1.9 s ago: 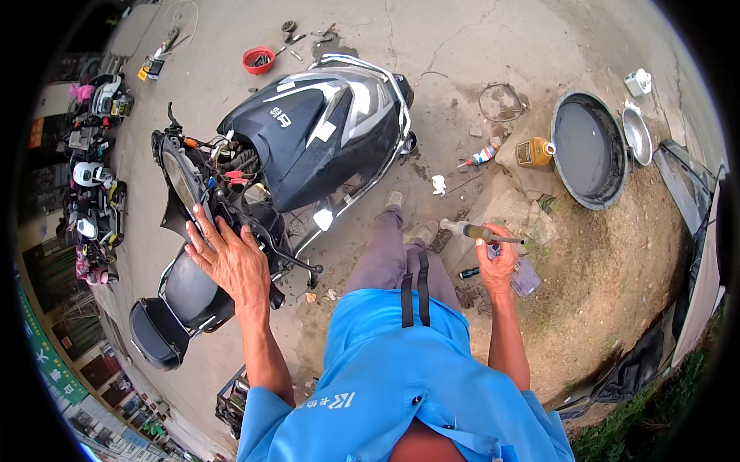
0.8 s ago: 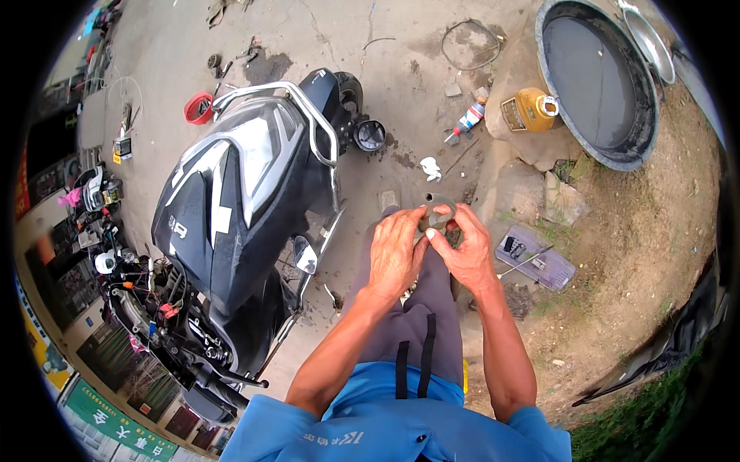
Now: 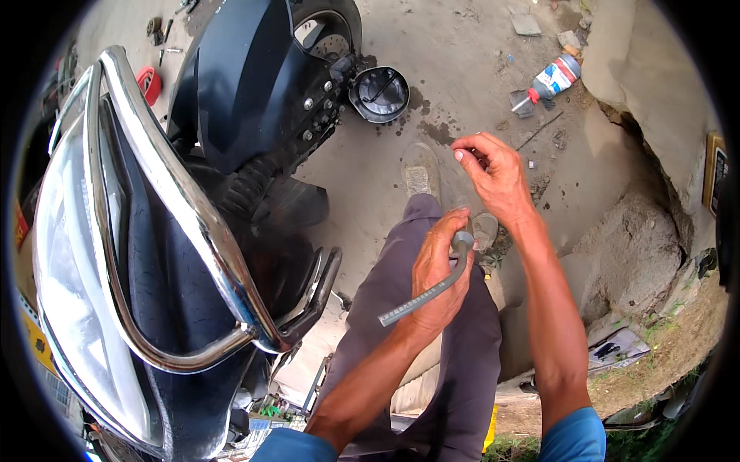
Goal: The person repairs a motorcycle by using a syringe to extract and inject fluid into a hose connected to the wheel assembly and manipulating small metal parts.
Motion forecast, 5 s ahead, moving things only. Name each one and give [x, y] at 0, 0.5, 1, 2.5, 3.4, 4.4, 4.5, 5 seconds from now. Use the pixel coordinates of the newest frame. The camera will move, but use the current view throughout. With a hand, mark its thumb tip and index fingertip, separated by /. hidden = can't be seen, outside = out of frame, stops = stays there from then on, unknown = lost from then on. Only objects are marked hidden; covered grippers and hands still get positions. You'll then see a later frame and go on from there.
plastic syringe with grey hose: [462, 241] [415, 230] [409, 229] [447, 214] [454, 221] [466, 204] [469, 205] [464, 200]
small metal bleeder screw: hidden hidden hidden [487, 120] [506, 163] [512, 193] [514, 200] [523, 186]
left hand: [469, 244]/[462, 219] [425, 244]/[412, 220] [421, 244]/[407, 218] [457, 227]/[448, 199] [481, 214]/[471, 193] [496, 188]/[493, 187] [497, 192]/[496, 190] [490, 186]/[492, 174]
right hand: [462, 153]/[461, 147] [393, 110]/[391, 105] [401, 108]/[403, 109] [481, 132]/[487, 113] [498, 171]/[510, 151] [513, 203]/[524, 183] [509, 208]/[520, 188] [520, 198]/[533, 180]

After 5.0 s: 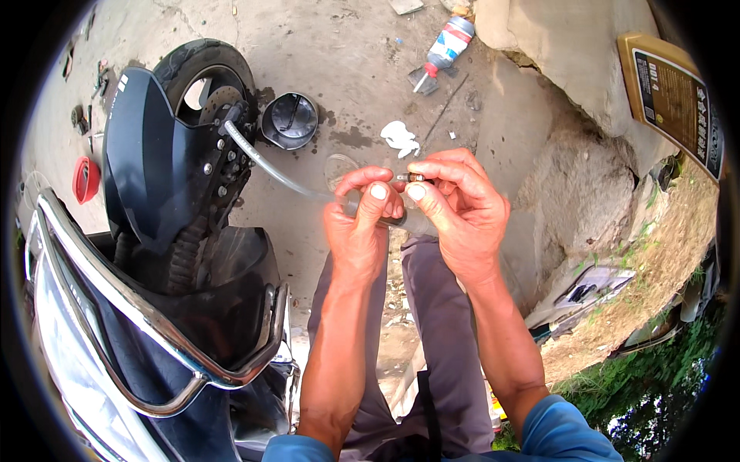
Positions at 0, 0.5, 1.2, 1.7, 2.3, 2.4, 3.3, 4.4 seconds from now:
plastic syringe with grey hose: [361, 209] [369, 210] [359, 213] [371, 216] [385, 224] [383, 224] [401, 222] [432, 209]
small metal bleeder screw: [412, 177] [412, 175] [403, 193] [416, 402] hidden hidden [457, 381] [283, 162]
left hand: [380, 188]/[384, 174] [408, 192]/[400, 175] [389, 192]/[388, 183] [398, 194]/[396, 189] [396, 195]/[393, 191] [394, 196]/[391, 190] [410, 197]/[406, 196] [453, 206]/[434, 199]
right hand: [414, 189]/[418, 168] [428, 172]/[411, 166] [400, 206]/[406, 182] [411, 377]/[430, 383] [437, 460]/outside [446, 459]/outside [423, 376]/[444, 388] [294, 165]/[293, 157]

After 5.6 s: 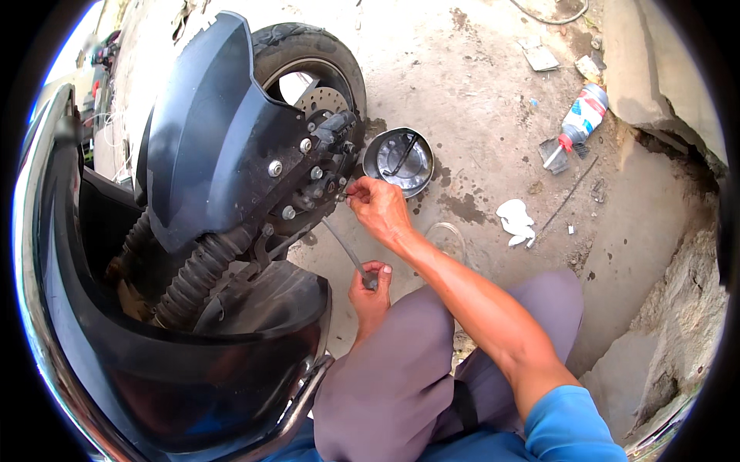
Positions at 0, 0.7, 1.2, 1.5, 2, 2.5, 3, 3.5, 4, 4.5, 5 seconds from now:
plastic syringe with grey hose: [369, 278] [371, 287] [371, 287] [368, 292] [377, 287] [378, 285] [374, 287] [378, 295] stops
small metal bleeder screw: [343, 194] [342, 189] [337, 197] [340, 204] [353, 181] [361, 185] [348, 195] [328, 209] [320, 206] stops
left hand: [389, 265]/[383, 266] [386, 275]/[382, 276] [387, 276]/[382, 277] [386, 276]/[380, 278] [394, 277]/[390, 277] [396, 272]/[390, 272] [390, 276]/[384, 277] stops
right hand: [353, 198]/[354, 191] [350, 192]/[351, 186] [343, 192]/[347, 193] [347, 194]/[352, 196] [360, 185]/[363, 187] [370, 185]/[372, 184] [358, 200]/[360, 200] [333, 210]/[339, 208] [325, 207]/[334, 203] [325, 205]/[336, 202] [329, 207]/[341, 207]

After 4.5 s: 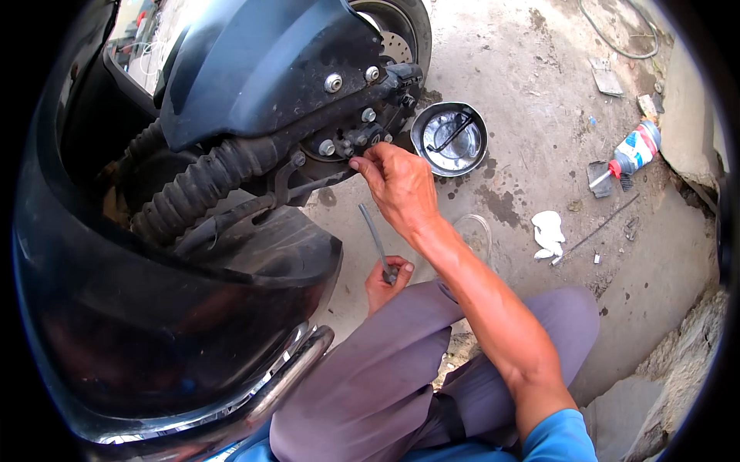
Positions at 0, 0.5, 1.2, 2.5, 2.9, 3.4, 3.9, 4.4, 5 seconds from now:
plastic syringe with grey hose: [390, 275] [388, 274] [392, 273] [392, 274] [392, 271] [391, 272] [393, 270] [406, 246] [398, 246]
left hand: [409, 265]/[404, 262] [408, 262]/[403, 261] [411, 261]/[405, 261] [413, 262]/[407, 260] [412, 260]/[406, 258] [413, 259]/[406, 258] [414, 259]/[407, 257] [420, 243]/[417, 238] [414, 240]/[410, 235]
right hand: [362, 160]/[375, 160] [365, 164]/[376, 169] [361, 156]/[372, 163] [358, 160]/[372, 161] [361, 164]/[373, 167] [360, 159]/[368, 168] [359, 157]/[372, 169] [377, 176]/[374, 194] [368, 169]/[363, 183]

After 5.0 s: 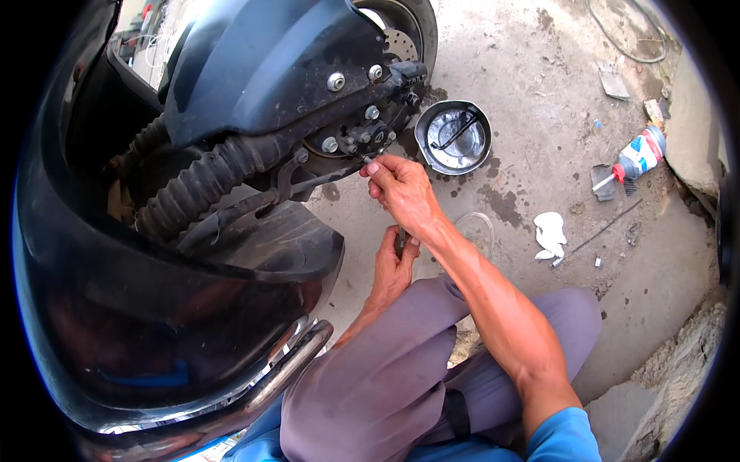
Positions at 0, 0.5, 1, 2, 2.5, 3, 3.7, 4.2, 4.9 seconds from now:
plastic syringe with grey hose: [400, 243] [394, 242] [391, 243] [402, 245] [400, 244] [401, 244] [449, 228] [494, 220] [492, 223]
round metal cup: [453, 136] [453, 136] [453, 136] [453, 136] [453, 136] [453, 136] [453, 136] [453, 136] [440, 165]
left hand: [415, 236]/[412, 232] [410, 236]/[407, 236] [406, 235]/[406, 232] [419, 235]/[417, 225] [416, 236]/[411, 221] [417, 233]/[414, 224] [459, 208]/[456, 204] [434, 167]/[433, 181] [424, 191]/[408, 188]
right hand: [371, 165]/[366, 179] [368, 165]/[362, 178] [375, 161]/[362, 169] [365, 160]/[377, 167] [364, 156]/[377, 171] [365, 158]/[379, 165] [469, 233]/[489, 193] [505, 252]/[508, 219] [509, 267]/[512, 224]

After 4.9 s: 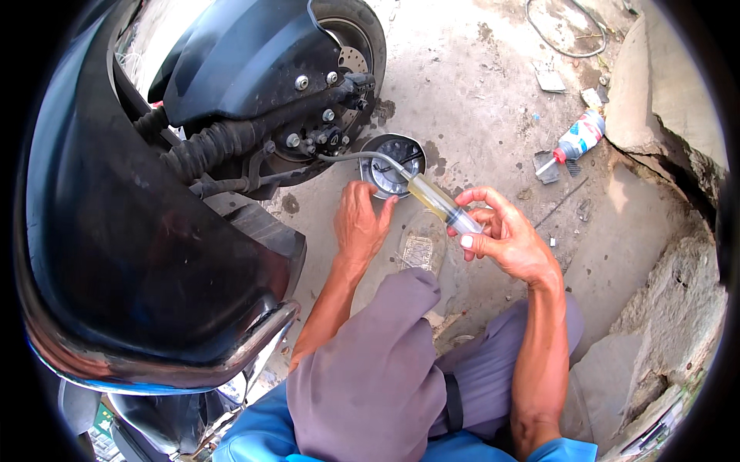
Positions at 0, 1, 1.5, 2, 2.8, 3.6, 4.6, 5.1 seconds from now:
plastic syringe with grey hose: [442, 204] [413, 206] [417, 207] [418, 207] [439, 207] [458, 213] stops
round metal cup: [392, 165] [435, 147] [434, 148] [429, 152] [364, 173] [371, 175] stops
left hand: [378, 192]/[364, 191] [397, 167]/[430, 145] [390, 166]/[408, 159] [384, 168]/[396, 171] [384, 198]/[379, 183] [437, 196]/[449, 196] [421, 197]/[442, 190] [424, 199]/[444, 190]
right hand: [462, 241]/[460, 205] [447, 250]/[433, 204] [451, 249]/[437, 203] [453, 250]/[437, 205] [470, 235]/[466, 208] [545, 249]/[480, 202] [532, 231]/[482, 213] [526, 234]/[484, 216]

